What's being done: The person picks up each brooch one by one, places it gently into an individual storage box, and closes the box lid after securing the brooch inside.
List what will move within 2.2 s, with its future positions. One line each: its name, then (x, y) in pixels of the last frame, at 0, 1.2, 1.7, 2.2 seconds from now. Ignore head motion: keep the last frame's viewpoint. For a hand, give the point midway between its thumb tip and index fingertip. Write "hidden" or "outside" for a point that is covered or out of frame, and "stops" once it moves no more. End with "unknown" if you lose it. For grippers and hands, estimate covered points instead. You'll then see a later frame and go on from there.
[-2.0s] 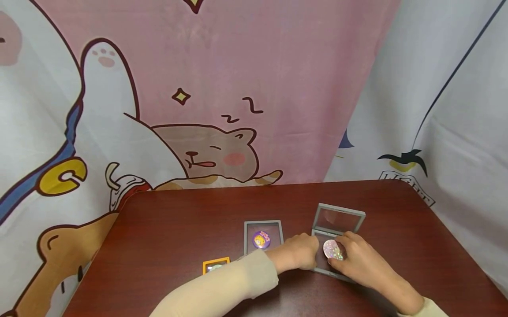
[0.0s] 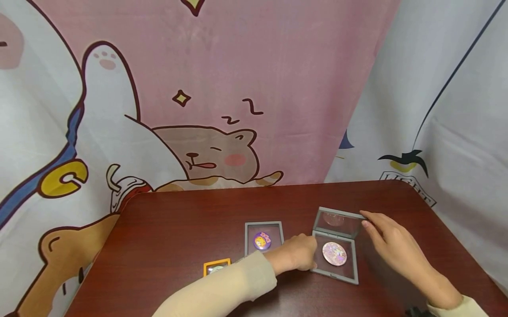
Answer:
gray hinged storage box with clear lid: (337, 242) (337, 254) stops
left hand: (319, 265) (320, 267) (316, 264) (313, 255)
right hand: (368, 218) (368, 256) (366, 263) (365, 271)

